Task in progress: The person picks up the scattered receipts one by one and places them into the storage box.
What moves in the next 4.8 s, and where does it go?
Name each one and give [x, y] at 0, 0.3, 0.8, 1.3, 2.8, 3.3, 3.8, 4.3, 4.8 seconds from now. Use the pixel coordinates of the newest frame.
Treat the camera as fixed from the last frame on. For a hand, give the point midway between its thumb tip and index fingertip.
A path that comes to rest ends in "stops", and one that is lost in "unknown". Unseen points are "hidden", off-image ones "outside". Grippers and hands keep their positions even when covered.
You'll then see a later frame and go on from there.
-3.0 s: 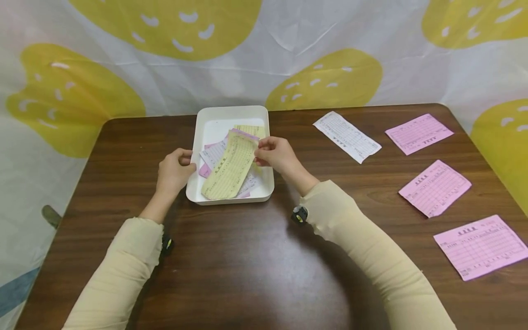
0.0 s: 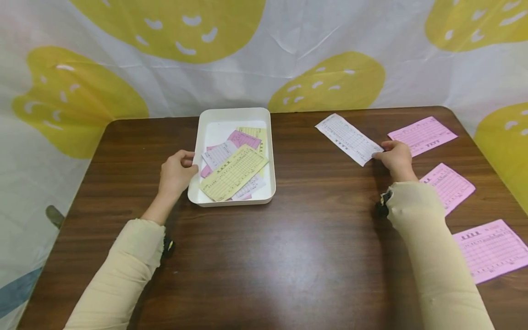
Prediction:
white receipt: [349, 139] [349, 140] [348, 139] [353, 136] [306, 122] [262, 125] [239, 156] [231, 162] [235, 162]
right hand: [374, 152] [372, 153] [372, 154] [375, 149] [324, 115] [280, 118] [265, 147] [256, 158] [261, 159]

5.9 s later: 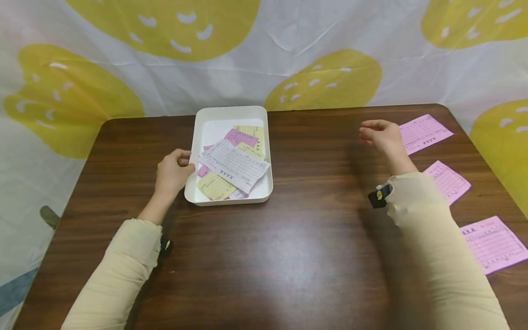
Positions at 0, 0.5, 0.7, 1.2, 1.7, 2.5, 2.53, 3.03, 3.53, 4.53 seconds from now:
pink receipt: [422, 133] [422, 133] [422, 133] [422, 133] [418, 133] [389, 138] [389, 137] [384, 140] [382, 140] hidden

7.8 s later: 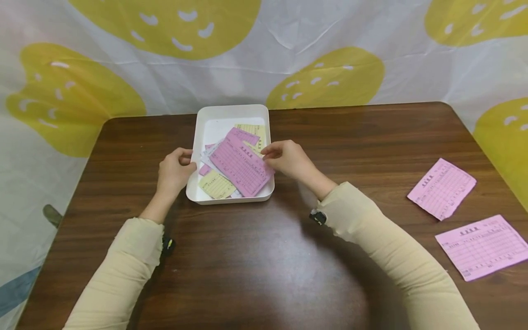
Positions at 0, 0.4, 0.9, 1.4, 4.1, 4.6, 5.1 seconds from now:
pink receipt: [442, 189] [442, 189] [442, 189] [442, 189] hidden [412, 163] [390, 151]
right hand: [268, 158] [272, 155] [303, 147] [371, 138] unknown

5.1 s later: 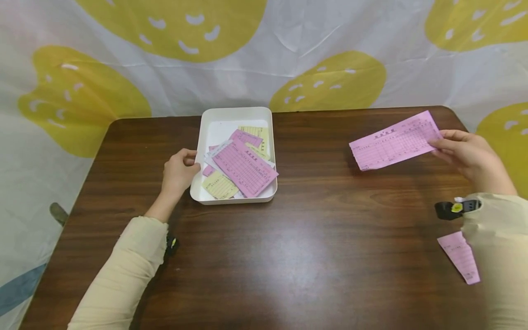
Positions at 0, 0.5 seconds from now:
pink receipt: [386, 147] [352, 127]

